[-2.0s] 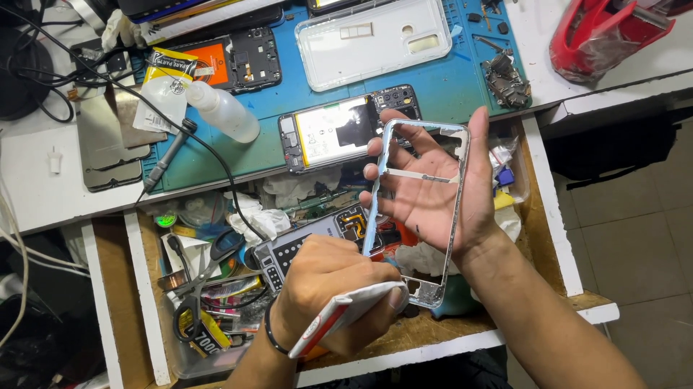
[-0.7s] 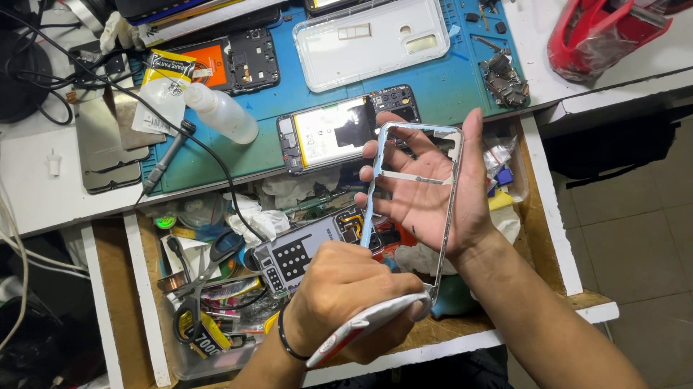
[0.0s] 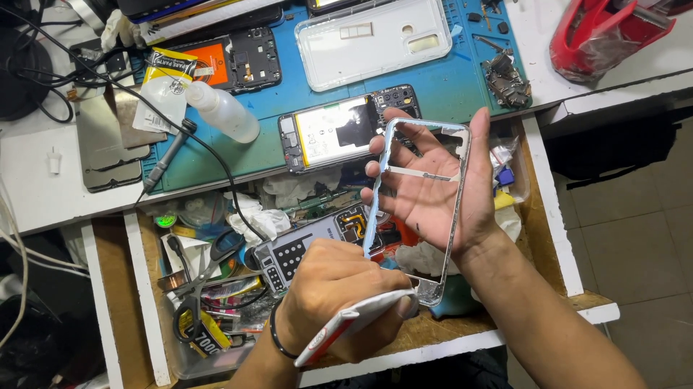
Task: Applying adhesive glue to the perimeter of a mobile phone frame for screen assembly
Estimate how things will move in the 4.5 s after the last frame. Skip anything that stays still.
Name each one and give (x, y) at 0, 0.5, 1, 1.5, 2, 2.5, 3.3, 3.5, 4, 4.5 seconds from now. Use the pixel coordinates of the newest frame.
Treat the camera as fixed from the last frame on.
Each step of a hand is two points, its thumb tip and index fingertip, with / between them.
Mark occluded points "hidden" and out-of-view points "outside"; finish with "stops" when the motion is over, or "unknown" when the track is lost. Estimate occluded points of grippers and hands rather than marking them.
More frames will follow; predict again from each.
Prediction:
light blue phone frame: (417, 210) (416, 209) (420, 206) (424, 203) (427, 202) (429, 202) (430, 205) (427, 207) (426, 211) (425, 216)
white and red glue tube: (354, 319) (345, 315) (330, 310) (318, 306) (306, 303) (299, 300) stops
left hand: (406, 296)/(407, 294) (398, 293)/(397, 292) (381, 284)/(386, 289) (370, 278)/(376, 283) (360, 275)/(367, 277) (351, 273)/(361, 274) (349, 269)/(356, 273) stops
right hand: (489, 111)/(386, 114) (490, 111)/(390, 112) (496, 109)/(392, 109) (501, 106)/(396, 105) (504, 106)/(401, 103) (505, 105)/(403, 101) (503, 105)/(402, 104) (501, 105)/(398, 105) (498, 108)/(391, 108) (492, 110)/(385, 112)

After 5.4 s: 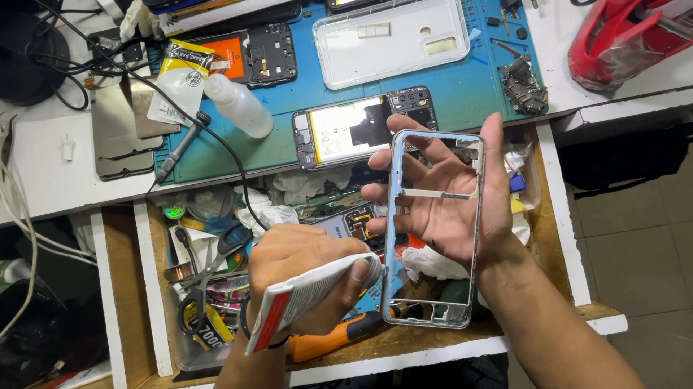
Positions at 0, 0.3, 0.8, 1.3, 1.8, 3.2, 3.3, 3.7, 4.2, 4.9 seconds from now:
light blue phone frame: (433, 228) (432, 232) (430, 238) (428, 242) (424, 246) (421, 257) (421, 258) (420, 260) (420, 263) (418, 268)
white and red glue tube: (312, 292) (311, 290) (310, 287) (307, 285) (305, 284) (292, 281) (292, 281) (287, 281) (279, 278) (261, 276)
left hand: (362, 262)/(367, 262) (363, 260)/(368, 258) (358, 259)/(376, 245) (351, 252)/(363, 250) (346, 249)/(361, 249) (333, 246)/(354, 259) (334, 246)/(353, 262) (329, 248)/(349, 247) (321, 244)/(338, 237) (305, 238)/(319, 227)
right hand: (500, 118)/(389, 124) (496, 122)/(384, 131) (487, 125)/(377, 139) (488, 127)/(373, 144) (481, 132)/(368, 155) (465, 138)/(361, 180) (463, 138)/(359, 183) (460, 141)/(358, 188) (459, 144)/(358, 195) (451, 150)/(351, 208)

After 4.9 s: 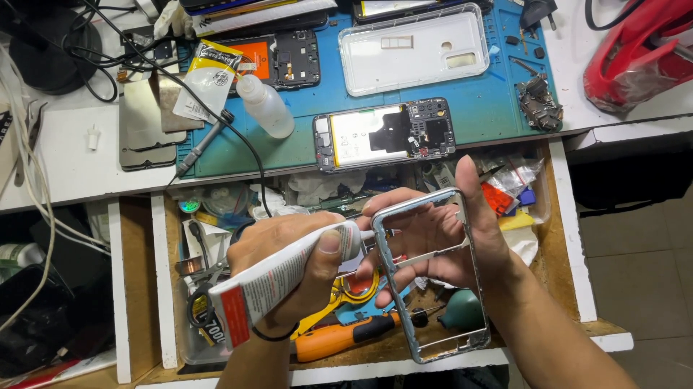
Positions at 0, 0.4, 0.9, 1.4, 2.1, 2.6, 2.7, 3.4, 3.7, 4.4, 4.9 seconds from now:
light blue phone frame: (432, 274) (431, 278) (426, 280) (423, 283) (418, 287) (416, 291) (415, 291) (413, 299) (411, 298) (410, 288) (411, 287)
white and red glue tube: (284, 272) (276, 273) (281, 271) (291, 269) (297, 269) (306, 267) (308, 267) (319, 268) (328, 275) (364, 291) (367, 289)
left hand: (328, 237)/(340, 229) (322, 236)/(331, 225) (328, 236)/(340, 228) (335, 233)/(349, 227) (342, 233)/(356, 232) (348, 229)/(389, 231) (348, 233)/(361, 232) (357, 232)/(365, 254) (367, 244)/(382, 244) (414, 266)/(415, 247) (414, 266)/(417, 246)
right hand: (469, 161)/(369, 212) (466, 167)/(363, 223) (455, 172)/(356, 232) (446, 176)/(354, 233) (431, 182)/(350, 240) (419, 190)/(337, 256) (412, 191)/(336, 261) (396, 199)/(345, 273) (398, 195)/(338, 263) (409, 174)/(333, 227) (409, 175)/(334, 224)

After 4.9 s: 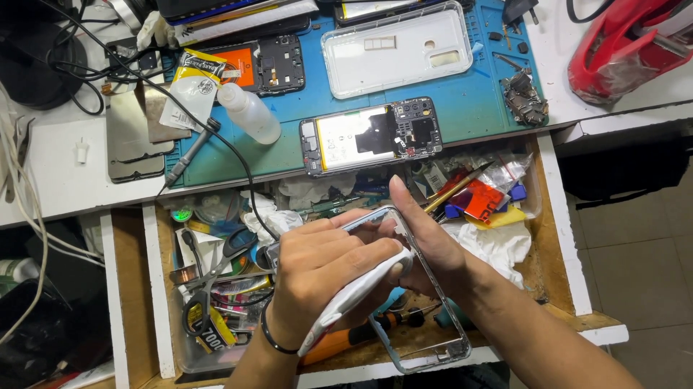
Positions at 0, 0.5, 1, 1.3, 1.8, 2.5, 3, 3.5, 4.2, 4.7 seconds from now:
light blue phone frame: (401, 289) (400, 288) (403, 282) (410, 276) (414, 274) (418, 269) (421, 266) (424, 312) (407, 291) (402, 349)
white and red glue tube: (350, 294) (350, 300) (344, 303) (340, 302) (334, 302) (328, 301) (270, 290) (345, 220) outside (224, 314)
left hand: (395, 269)/(400, 249) (396, 270)/(396, 254) (387, 268)/(386, 256) (385, 266)/(381, 252) (374, 261)/(375, 250) (367, 263)/(361, 251) (316, 257)/(331, 254) (327, 233)/(399, 151) outside (241, 331)/(229, 248)
right hand: (394, 177)/(323, 228) (395, 175)/(325, 228) (405, 167)/(330, 221) (417, 160)/(335, 214) (425, 156)/(340, 211) (433, 151)/(344, 205) (436, 147)/(346, 201) (398, 246)/(367, 176) (408, 173)/(330, 224) (378, 217)/(299, 279)

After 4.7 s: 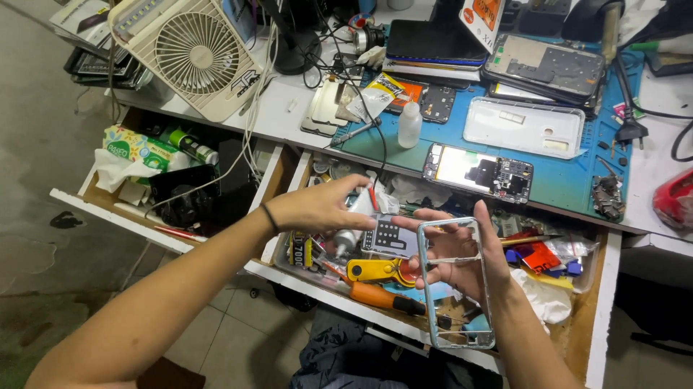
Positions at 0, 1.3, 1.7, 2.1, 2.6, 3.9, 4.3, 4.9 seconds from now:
light blue phone frame: (456, 283) (502, 312) (501, 308) (481, 317) (473, 317) (469, 318) (467, 312) (471, 311)
white and red glue tube: (358, 218) (476, 216) (462, 216) (445, 221) (440, 221) (443, 215) (446, 219) (456, 217)
small white glue cap with pin: (290, 106) hidden (321, 197) (382, 226) (378, 228) (393, 223) (401, 223) (408, 230)
left hand: (372, 226)/(372, 188) (287, 93)/(286, 97) (326, 205)/(327, 188) (385, 230)/(392, 217) (380, 235)/(379, 220) (400, 234)/(397, 221) (399, 235)/(401, 209) (404, 234)/(403, 256)
right hand: (479, 202)/(413, 218) (570, 247)/(495, 213) (558, 237)/(482, 211) (544, 240)/(463, 214) (539, 244)/(458, 217) (549, 249)/(465, 216) (542, 251)/(460, 220) (547, 252)/(463, 218)

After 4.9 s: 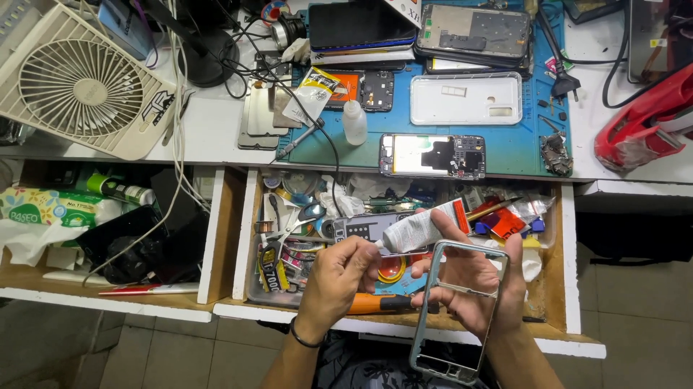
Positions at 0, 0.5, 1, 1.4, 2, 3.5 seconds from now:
light blue phone frame: (459, 312) (462, 311) (463, 311) (456, 314) (455, 321) (487, 267)
white and red glue tube: (426, 227) (425, 228) (427, 230) (421, 232) (412, 236) (322, 277)
small white glue cap with pin: (379, 245) (375, 247) (380, 249) hidden hidden (296, 285)
left hand: (376, 247)/(379, 267) (379, 252)/(385, 250) (387, 256)/(392, 246) (376, 250)/(382, 272) (370, 260)/(362, 277) (375, 256)/(389, 246)
right hand: (518, 238)/(431, 216) (519, 234)/(430, 216) (519, 236)/(428, 221) (506, 235)/(421, 223) (497, 233)/(413, 225) (556, 206)/(485, 180)

